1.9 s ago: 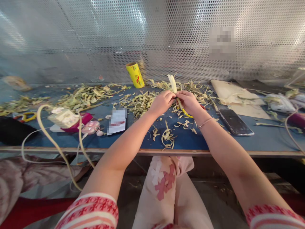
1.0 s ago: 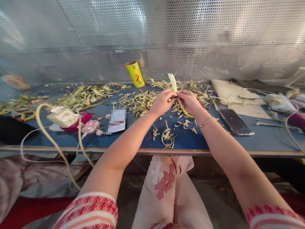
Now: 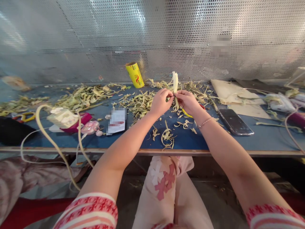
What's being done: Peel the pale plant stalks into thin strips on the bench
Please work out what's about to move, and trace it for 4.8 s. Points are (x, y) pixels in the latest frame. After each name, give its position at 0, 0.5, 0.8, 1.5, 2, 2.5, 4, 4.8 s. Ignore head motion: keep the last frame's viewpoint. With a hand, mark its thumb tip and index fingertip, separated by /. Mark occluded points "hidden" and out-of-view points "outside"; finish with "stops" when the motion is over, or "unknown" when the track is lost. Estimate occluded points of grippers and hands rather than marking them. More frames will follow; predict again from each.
pale plant stalk: (175, 88) (173, 84) (174, 97) (173, 99) (175, 99) (173, 94) (175, 93) (175, 91)
left hand: (172, 97)/(172, 98) (171, 95)/(171, 96) (169, 96)/(171, 96) (170, 97)/(172, 97) (172, 97)/(172, 97) (173, 98)/(172, 98) (172, 95)/(171, 97) (172, 90)/(170, 94)
right hand: (172, 92)/(176, 95) (173, 93)/(177, 89) (175, 95)/(175, 96) (175, 96)/(175, 97) (177, 97)/(177, 99) (176, 96)/(175, 98) (179, 93)/(178, 96) (176, 93)/(176, 92)

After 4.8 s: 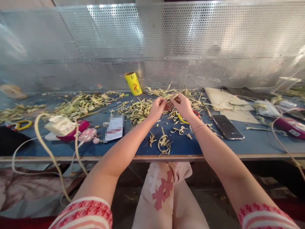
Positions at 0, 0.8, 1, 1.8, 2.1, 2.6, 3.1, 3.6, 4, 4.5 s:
pale plant stalk: (171, 99) (162, 96) (161, 97) (164, 97) (163, 97) (169, 99) (169, 105) stops
right hand: (172, 101)/(172, 100) (169, 105)/(169, 103) (172, 106)/(168, 104) (171, 101)/(173, 103) (171, 104)/(171, 105) (173, 103)/(171, 103) (173, 102)/(172, 103) (169, 103)/(170, 104) (166, 105)/(168, 108) (170, 104)/(172, 105)

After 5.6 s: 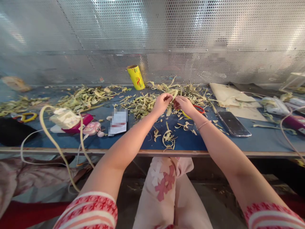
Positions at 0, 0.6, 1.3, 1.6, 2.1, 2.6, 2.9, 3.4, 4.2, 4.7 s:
left hand: (172, 97)/(173, 99) (175, 100)/(174, 100) (179, 99)/(172, 105) (175, 99)/(173, 103) (177, 101)/(176, 105) (179, 98)/(171, 105) (181, 99)/(172, 106) (182, 102)/(174, 108) (178, 97)/(173, 104) (179, 96)/(175, 105)
right hand: (175, 99)/(175, 103) (174, 94)/(179, 105) (174, 102)/(177, 103) (172, 99)/(178, 103) (173, 94)/(180, 104) (172, 96)/(178, 102) (178, 99)/(182, 104) (179, 99)/(179, 104) (181, 95)/(184, 100) (178, 95)/(183, 101)

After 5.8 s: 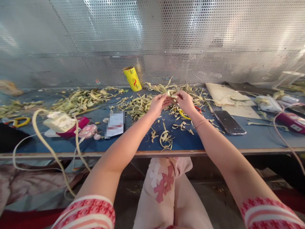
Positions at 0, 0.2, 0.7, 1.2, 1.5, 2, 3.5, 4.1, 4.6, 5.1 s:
pale plant stalk: (171, 95) (171, 90) (167, 86) (157, 86) (157, 84) (150, 84) stops
scissors with yellow and red handles: (184, 114) (184, 114) (184, 114) (186, 112) (186, 106) (181, 101) (174, 99) (174, 98) (174, 98) (177, 97)
left hand: (169, 93)/(169, 98) (173, 98)/(171, 97) (165, 96)/(164, 94) (157, 97)/(158, 93) (157, 95)/(155, 91) (155, 93)/(153, 89) (161, 97)/(157, 92) (162, 96)/(158, 92) (162, 96)/(158, 93) (160, 95)/(157, 92)
right hand: (174, 96)/(174, 98) (172, 100)/(171, 101) (182, 104)/(182, 96) (188, 116)/(185, 108) (185, 107)/(186, 100) (178, 105)/(180, 95) (176, 104)/(175, 96) (177, 103)/(176, 96) (177, 103)/(177, 97) (176, 101)/(178, 95)

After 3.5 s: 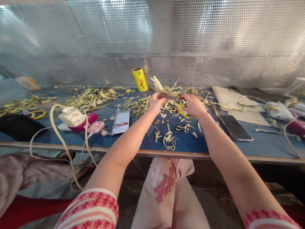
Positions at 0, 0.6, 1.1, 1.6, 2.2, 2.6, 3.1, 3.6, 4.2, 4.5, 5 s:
pale plant stalk: (159, 87) (159, 86) (159, 88) (159, 87) (159, 88) (159, 87) (158, 88) (157, 88) (156, 87) (156, 87) (152, 92)
left hand: (167, 99)/(163, 93) (168, 98)/(164, 93) (167, 98)/(164, 95) (166, 96)/(163, 94) (169, 97)/(164, 94) (168, 98)/(164, 94) (169, 98)/(165, 95) (168, 97)/(165, 95) (168, 98)/(165, 95) (167, 96)/(164, 94) (167, 92)/(164, 94)

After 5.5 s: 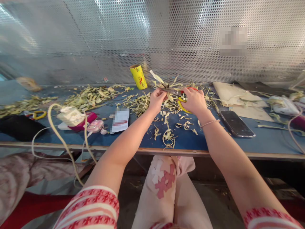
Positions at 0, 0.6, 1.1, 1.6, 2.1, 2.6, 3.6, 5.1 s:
pale plant stalk: (159, 80) (163, 81) (163, 83) (164, 85) (164, 84) (165, 85) (166, 83) (178, 92)
scissors with yellow and red handles: (179, 94) (180, 96) (180, 95) (180, 96) (180, 98) (182, 97) (189, 109) (194, 111)
left hand: (167, 91)/(165, 92) (166, 90)/(165, 94) (164, 92)/(166, 92) (165, 93)/(167, 92) (164, 93)/(167, 94) (165, 93)/(168, 92) (165, 95)/(166, 93) (175, 95)/(177, 98)
right hand: (178, 98)/(181, 92) (178, 99)/(181, 93) (181, 100)/(182, 95) (181, 100)/(182, 96) (181, 101)/(182, 96) (182, 102)/(183, 97) (189, 105)/(191, 101) (175, 96)/(177, 96)

